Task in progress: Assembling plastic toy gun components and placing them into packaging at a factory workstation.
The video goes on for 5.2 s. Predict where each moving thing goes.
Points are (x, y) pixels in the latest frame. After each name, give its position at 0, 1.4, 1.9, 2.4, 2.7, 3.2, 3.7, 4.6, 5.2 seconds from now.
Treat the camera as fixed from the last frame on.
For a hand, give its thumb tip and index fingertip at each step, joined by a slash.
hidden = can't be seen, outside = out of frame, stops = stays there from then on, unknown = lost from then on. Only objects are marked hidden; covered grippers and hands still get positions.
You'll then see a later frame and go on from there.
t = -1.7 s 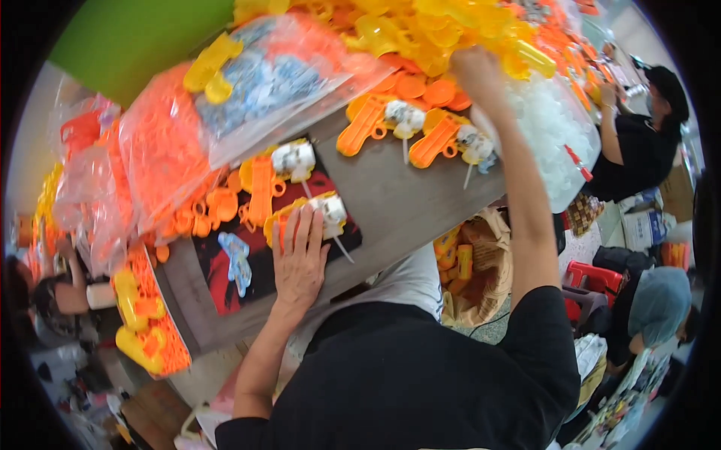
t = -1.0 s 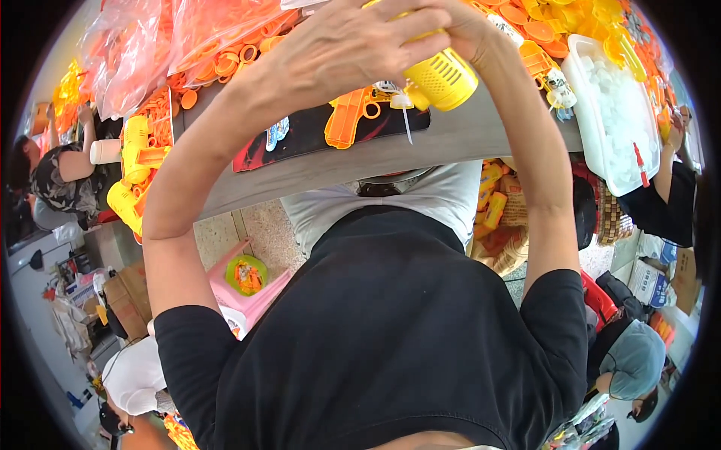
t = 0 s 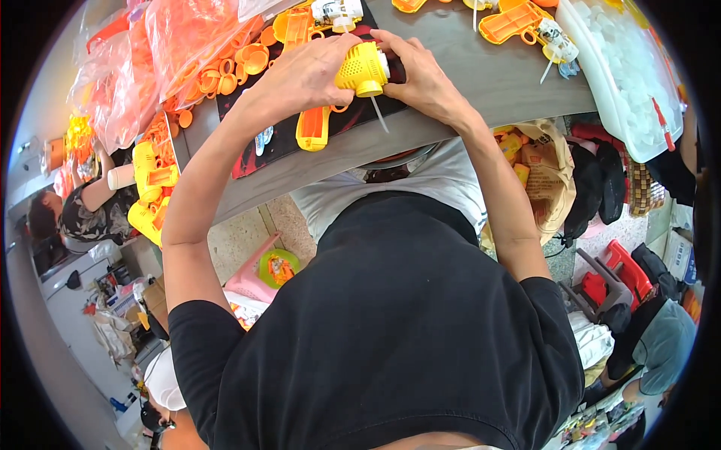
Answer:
toy gun body with orange grip and white motor: (332, 96) (325, 106) (328, 109) (327, 103) (324, 107) (337, 100) (352, 83) (350, 85) (331, 47)
yellow gun shell half: (358, 70) (354, 78) (358, 79) (357, 78) (356, 80) (363, 90) (345, 92) (333, 96) (304, 63)
left hand: (347, 89)/(355, 44) (341, 98)/(353, 55) (342, 103)/(363, 48) (339, 102)/(359, 53) (339, 101)/(356, 55) (351, 109)/(374, 49) (340, 122)/(316, 52) (333, 122)/(303, 65) (331, 97)/(306, 27)
right hand: (387, 86)/(372, 34) (384, 89)/(369, 42) (384, 90)/(367, 43) (385, 58)/(378, 46) (380, 57)/(379, 53) (375, 73)/(377, 52) (391, 106)/(384, 56) (363, 105)/(360, 39) (322, 75)/outside

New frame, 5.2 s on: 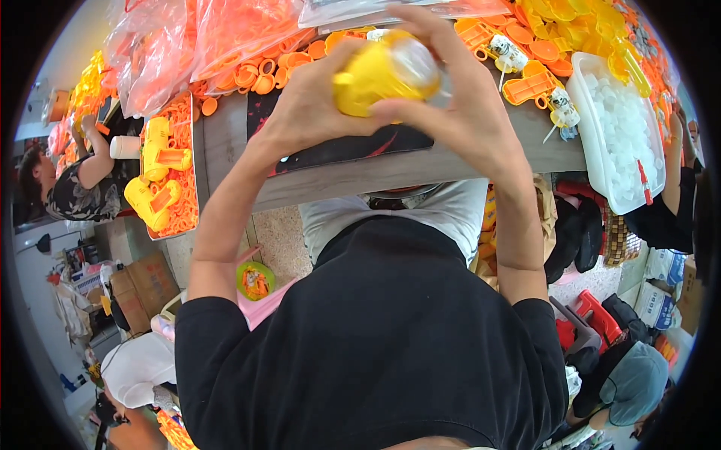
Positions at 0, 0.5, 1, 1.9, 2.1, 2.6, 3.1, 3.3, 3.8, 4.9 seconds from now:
toy gun body with orange grip and white motor: (383, 77) (343, 86) (338, 107) (305, 150) (252, 198) (257, 154) (251, 182) (284, 162) (309, 171) (300, 201)
yellow gun shell half: (372, 85) (335, 92) (330, 110) (303, 160) (246, 200) (253, 160) (247, 186) (278, 164) (303, 172) (294, 204)
left hand: (380, 121)/(375, 53) (354, 113)/(350, 53) (342, 116)/(327, 73) (325, 169)/(296, 123) (228, 190)/(243, 160) (224, 140)/(253, 124) (220, 168)/(249, 141) (249, 141)/(285, 117) (281, 149)/(309, 128) (280, 188)/(298, 160)
right hand: (394, 101)/(404, 21) (408, 112)/(409, 80) (413, 126)/(408, 98) (464, 87)/(460, 81) (413, 97)/(409, 93) (402, 109)/(399, 96) (451, 37)/(457, 21) (504, 23)/(498, 10) outside (396, 205)/(392, 192)

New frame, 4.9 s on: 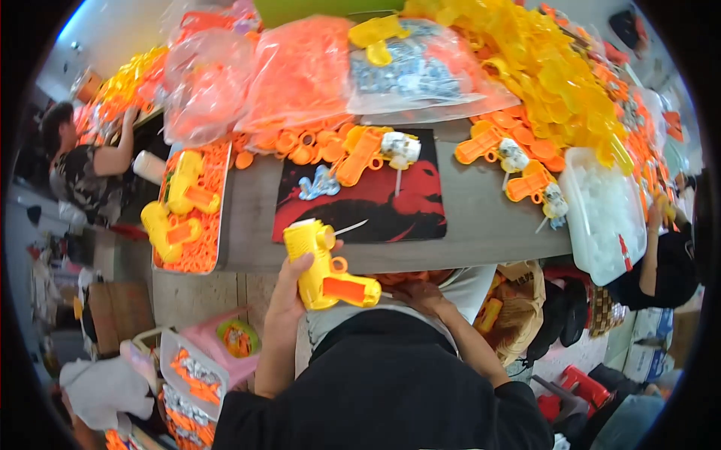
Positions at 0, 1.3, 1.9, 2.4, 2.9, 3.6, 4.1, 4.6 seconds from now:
toy gun body with orange grip and white motor: (323, 270) (323, 267) (320, 270) (324, 260) (328, 225) (329, 206) (421, 195) (386, 180)
yellow gun shell half: (318, 272) (317, 268) (315, 270) (319, 261) (323, 228) (326, 213) (419, 199) (383, 180)
bunch of orange rings: hidden hidden hidden (464, 289) (449, 155) (456, 143) stops
orange muzzle ring: hidden hidden hidden hidden hidden (412, 195) (440, 182) (400, 142)
left hand: (309, 255)/(325, 232) (306, 252)/(321, 232) (305, 254)/(319, 233) (309, 247)/(320, 222) (343, 235)/(322, 199) (354, 225)/(327, 179) (422, 219)/(425, 164) (395, 194)/(392, 142)
right hand: (397, 287)/(395, 275) (409, 254)/(406, 235) (420, 262)/(424, 247) (471, 289)/(477, 276) (453, 148)/(451, 107) (423, 209)/(425, 201) (438, 146)/(420, 153) (453, 141)/(434, 141)

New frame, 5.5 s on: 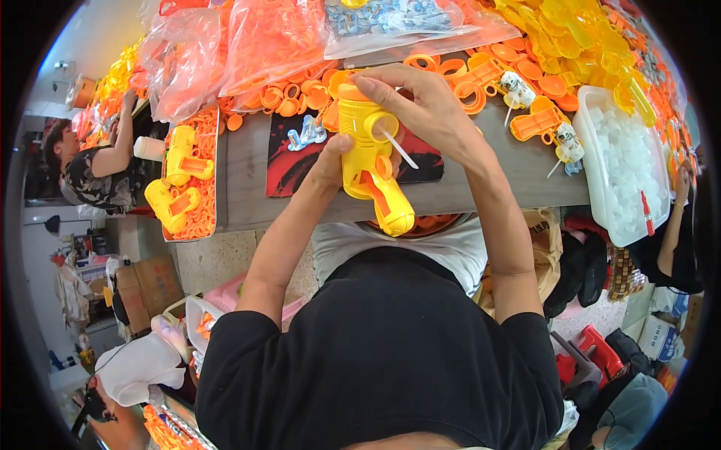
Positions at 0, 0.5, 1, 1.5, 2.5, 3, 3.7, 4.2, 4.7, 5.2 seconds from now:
toy gun body with orange grip and white motor: (370, 155) (374, 147) (366, 136) (371, 144) (371, 165) (372, 166) (357, 120) (358, 132) (345, 127) (397, 127)
yellow gun shell half: (360, 155) (366, 147) (359, 136) (364, 146) (363, 166) (364, 167) (355, 128) (356, 143) (340, 134) (398, 131)
orange muzzle ring: (353, 92) (388, 89) (419, 107) (449, 128) (449, 128) (449, 128) (449, 128) (449, 128) (445, 120) (428, 112)
left hand: (344, 139)/(392, 130) (359, 129)/(393, 120) (357, 127)/(374, 96) (365, 118)/(375, 88) (365, 121)/(389, 121) (370, 127)/(389, 119) (368, 130)/(351, 86) (368, 165)/(355, 101) (366, 145)/(340, 98) (412, 151)/(402, 90)
right hand: (365, 87)/(361, 77) (408, 67)/(384, 82) (406, 93)/(400, 81) (395, 118)/(394, 104) (386, 124)/(389, 125) (385, 128)/(390, 129) (374, 146)/(384, 116) (378, 157)/(389, 127) (446, 135)/(451, 126) (442, 100)/(428, 95)

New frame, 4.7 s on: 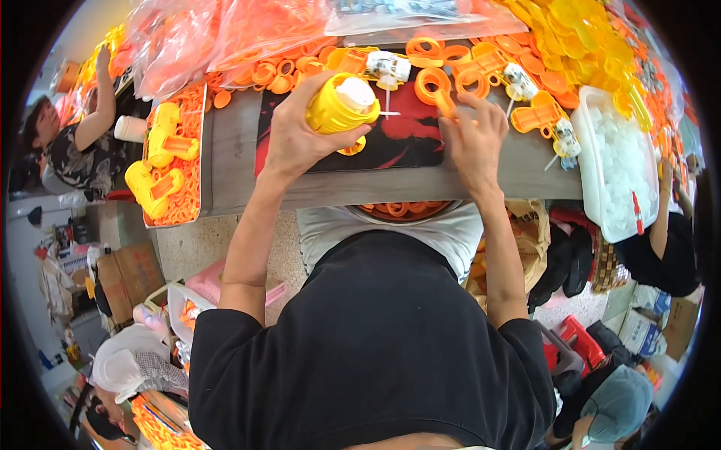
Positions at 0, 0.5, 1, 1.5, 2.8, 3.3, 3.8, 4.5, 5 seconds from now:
toy gun body with orange grip and white motor: (341, 107) (399, 109) (395, 100) (401, 97) (386, 161) (357, 159) (345, 128) (337, 71) (327, 81)
yellow gun shell half: (336, 114) (399, 113) (395, 104) (401, 100) (386, 165) (355, 159) (345, 128) (337, 71) (327, 81)
orange muzzle ring: (445, 105) (429, 96) (425, 87) (424, 90) (410, 155) (352, 102) (336, 71) (314, 33) (293, 50)
left hand: (363, 127)/(337, 76) (413, 135)/(407, 71) (409, 130)/(402, 57) (412, 126)/(407, 49) (401, 197)/(391, 115) (337, 131)/(376, 118) (321, 98)/(360, 93) (331, 56)/(326, 43) (342, 72)/(301, 53)
right hand: (444, 120)/(450, 111) (445, 84)/(429, 78) (426, 77)/(415, 60) (415, 69)/(427, 82) (416, 136)/(408, 127) (470, 32)/(476, 32) (465, 31)/(465, 25) (370, 86)/(373, 86) (346, 108)/(360, 66)

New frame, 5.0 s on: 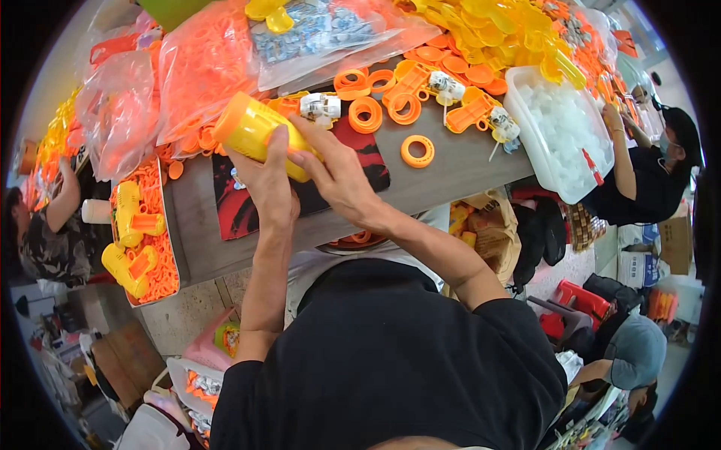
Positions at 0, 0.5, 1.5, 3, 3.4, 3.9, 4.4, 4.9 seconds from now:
toy gun body with orange grip and white motor: (268, 138) (317, 157) (327, 155) (200, 202) (259, 177) (284, 184) (307, 187) (317, 195)
yellow gun shell half: (268, 138) (313, 166) (326, 161) (201, 205) (259, 184) (283, 199) (305, 198) (313, 212)
orange muzzle ring: (232, 117) hidden hidden (229, 245) (265, 237) hidden hidden hidden
orange domed end cap: hidden hidden (338, 140) (179, 188) (244, 160) (270, 177) (295, 171) (307, 187)
small orange cap: hidden hidden hidden (255, 163) (315, 134) (344, 153) (371, 164) (378, 166)
left hand: (280, 127)/(240, 115) (316, 180)/(294, 130) (355, 171)/(321, 123) (209, 199)/(166, 190) (274, 187)/(230, 147) (298, 202)/(247, 158) (320, 207)/(279, 150) (332, 213)/(287, 163)
right hand: (290, 160)/(295, 117) (348, 131)/(342, 107) (343, 115)/(335, 115) (253, 165)/(261, 157) (315, 156)/(296, 122) (335, 174)/(320, 139) (351, 137)/(311, 143) (343, 109)/(310, 148)

